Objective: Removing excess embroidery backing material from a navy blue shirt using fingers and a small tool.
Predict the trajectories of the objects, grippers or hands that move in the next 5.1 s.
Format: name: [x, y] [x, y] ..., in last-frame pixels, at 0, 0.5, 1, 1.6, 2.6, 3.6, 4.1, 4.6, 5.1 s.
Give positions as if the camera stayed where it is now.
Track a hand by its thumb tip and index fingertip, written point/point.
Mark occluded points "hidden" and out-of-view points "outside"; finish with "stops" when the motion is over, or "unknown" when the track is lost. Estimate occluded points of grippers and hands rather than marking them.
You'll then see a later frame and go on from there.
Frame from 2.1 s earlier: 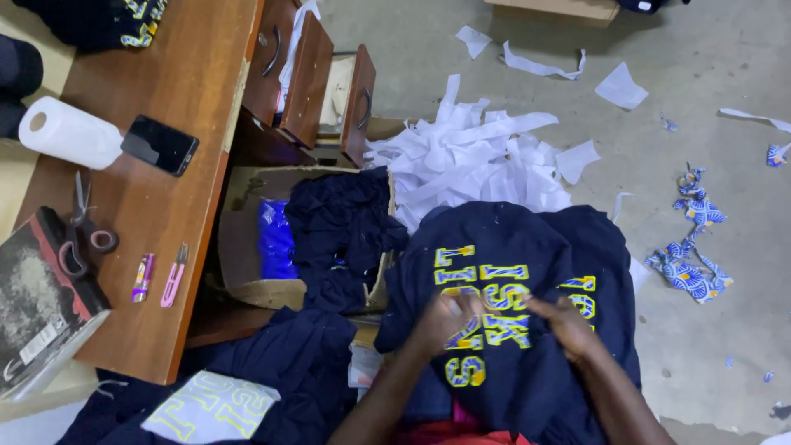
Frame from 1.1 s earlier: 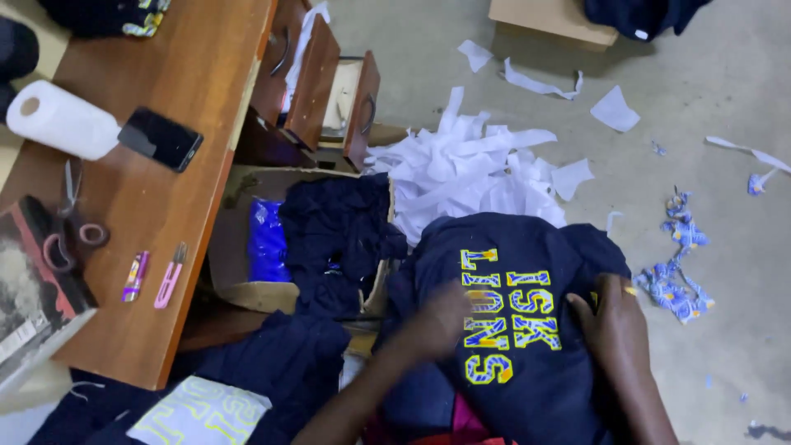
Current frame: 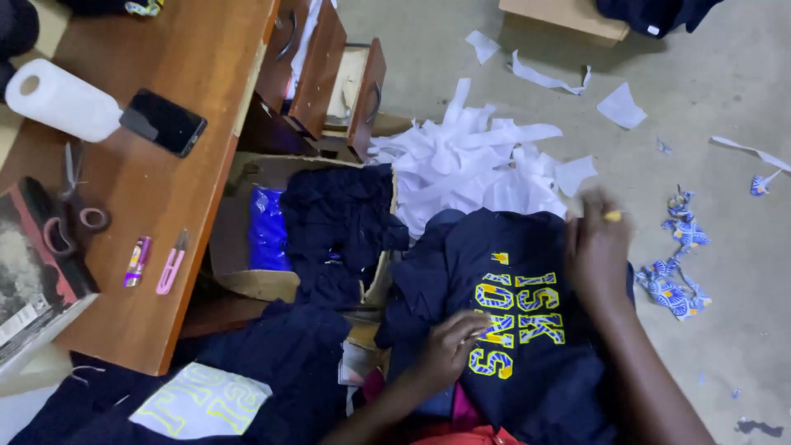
small metal thread snips: [476, 334] hidden hidden [483, 353] [507, 317] [527, 322] [507, 322] [488, 306] [510, 316]
left hand: [477, 336]/[488, 325] [453, 312]/[474, 294] [472, 350]/[498, 333] [478, 363]/[499, 341] [517, 327]/[515, 305] [522, 311]/[525, 309] [517, 313]/[523, 311] [510, 304]/[507, 308] [515, 304]/[516, 308]
right hand: [569, 219]/[583, 196] [542, 334]/[559, 305] [583, 333]/[608, 319] [551, 349]/[536, 341] [553, 320]/[547, 321] [547, 322]/[547, 314] stops

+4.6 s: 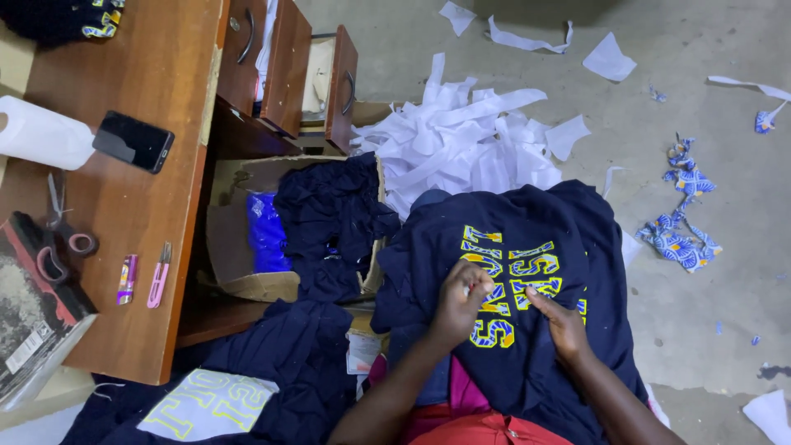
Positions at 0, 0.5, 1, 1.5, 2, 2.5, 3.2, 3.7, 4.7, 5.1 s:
small metal thread snips: [470, 286] [491, 294] [510, 313] [472, 280] [499, 301] [495, 300] [489, 298] [485, 293] [492, 315] [499, 311]
left hand: [491, 282]/[490, 286] [495, 282]/[498, 286] [498, 299]/[503, 285] [482, 279]/[480, 272] [500, 314]/[491, 278] [495, 312]/[495, 283] [487, 307]/[490, 278] [483, 303]/[482, 274] [493, 325]/[501, 300] [494, 322]/[496, 299]
right hand: [539, 298]/[540, 288] [536, 300]/[537, 290] [534, 314]/[527, 296] [533, 312]/[530, 295] [537, 317]/[537, 295] [541, 321]/[538, 300] [551, 302]/[534, 299] [555, 308]/[539, 295] [563, 312]/[554, 302] [557, 311]/[546, 304]

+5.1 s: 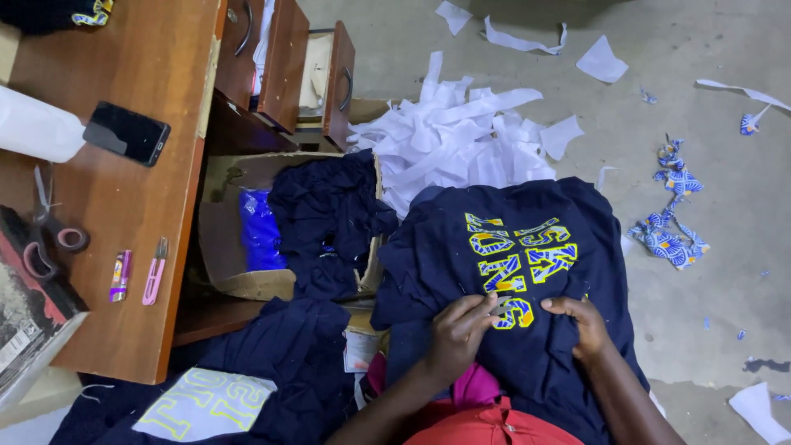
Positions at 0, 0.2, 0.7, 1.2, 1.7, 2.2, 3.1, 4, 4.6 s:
small metal thread snips: [498, 308] [500, 309] [501, 307] [506, 309] [509, 308] [506, 320] [509, 325] [508, 329] [479, 376]
left hand: [494, 319]/[495, 296] [496, 316]/[503, 300] [493, 316]/[500, 299] [498, 317]/[504, 299] [498, 317]/[507, 299] [497, 328]/[504, 311] [497, 335]/[510, 324] [499, 338]/[511, 322] [494, 408]/[512, 422]
right hand: [552, 308]/[541, 301] [553, 309]/[540, 304] [552, 312]/[544, 307] [535, 313]/[530, 288] [537, 314]/[532, 288] [550, 305]/[539, 303] [550, 308]/[535, 312] [553, 311]/[543, 318] [536, 358]/[529, 365]

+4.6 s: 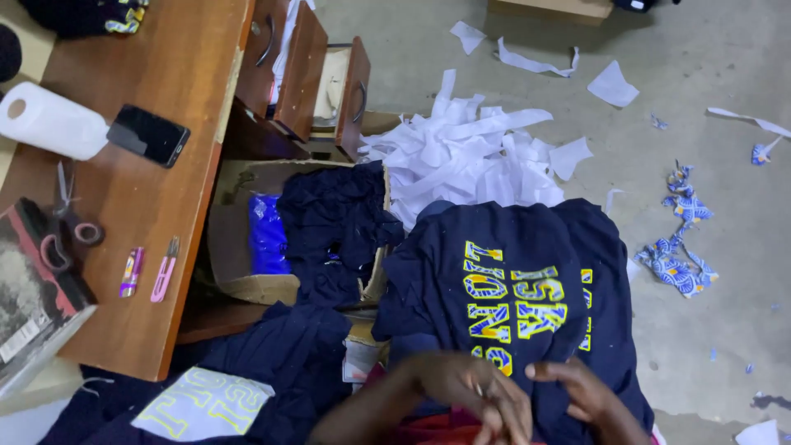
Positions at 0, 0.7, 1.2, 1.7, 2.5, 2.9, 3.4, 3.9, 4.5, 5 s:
small metal thread snips: [482, 392] [459, 316] [444, 349] [496, 286] [496, 268] [502, 271] [484, 275] [486, 269] stops
left hand: [496, 424]/[515, 440] [458, 316]/[473, 313] [455, 355]/[473, 355] [490, 304]/[501, 285] [499, 283]/[495, 257] [504, 280]/[504, 263] [487, 283]/[481, 260] [493, 282]/[486, 261] stops
right hand: [540, 374]/[533, 381] [571, 329]/[544, 336] [534, 308]/[527, 309] [543, 295]/[533, 288] [551, 302]/[530, 296] [552, 302]/[530, 297] [562, 297]/[532, 295] [564, 305]/[528, 302] [567, 307]/[531, 308] [568, 304]/[533, 308]

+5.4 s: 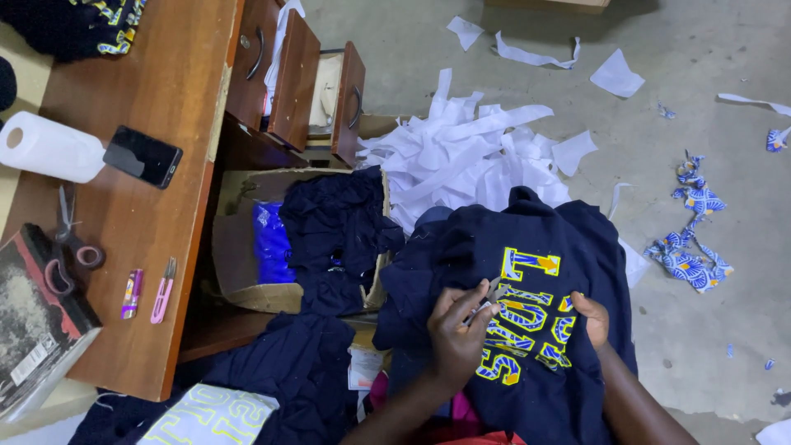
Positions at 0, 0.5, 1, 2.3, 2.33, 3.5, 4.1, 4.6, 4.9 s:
left hand: [494, 307]/[487, 284] [496, 306]/[487, 285] [494, 302]/[483, 280] [494, 300]/[489, 278] [493, 300]/[490, 279] [485, 296]/[488, 277] [483, 296]/[488, 276] [488, 296]/[497, 285] [489, 295]/[503, 288]
right hand: [576, 296]/[544, 296] [575, 300]/[541, 299] [574, 303]/[544, 302] [574, 305]/[538, 304] [574, 305]/[539, 304] [576, 301]/[547, 302] [576, 292]/[544, 297] [583, 286]/[562, 288] [587, 287]/[569, 288]

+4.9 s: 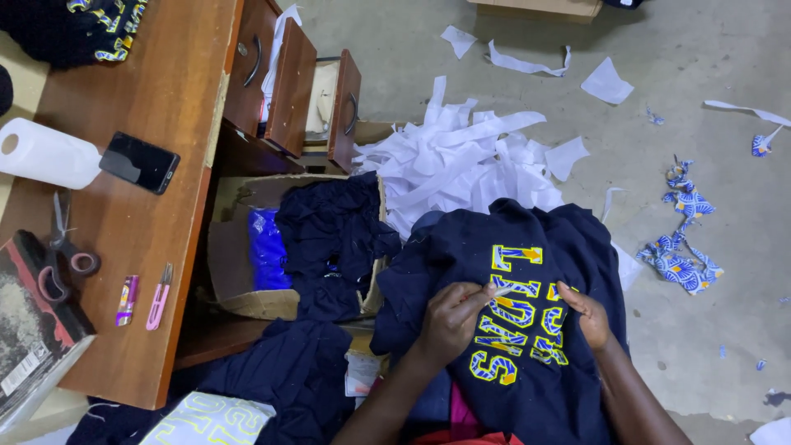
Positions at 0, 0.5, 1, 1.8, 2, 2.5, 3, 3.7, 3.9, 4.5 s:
small metal thread snips: [493, 292] [499, 293] [502, 285] [505, 306] [505, 306] [507, 295] [507, 306] [523, 314] [518, 320] [522, 326]
left hand: [485, 295]/[499, 288] [498, 300]/[500, 283] [495, 291]/[501, 285] [499, 310]/[505, 302] [500, 310]/[504, 300] [500, 297]/[506, 297] [504, 313]/[508, 302] [509, 326]/[517, 308] [505, 328]/[517, 313] [507, 329]/[520, 315]
right hand: [583, 286]/[565, 288] [563, 292]/[551, 290] [562, 291]/[551, 286] [552, 307]/[544, 288] [557, 298]/[546, 285] [548, 308]/[537, 295] [554, 307]/[548, 287] [551, 288]/[539, 296] [547, 290]/[537, 295] [546, 291]/[537, 297]

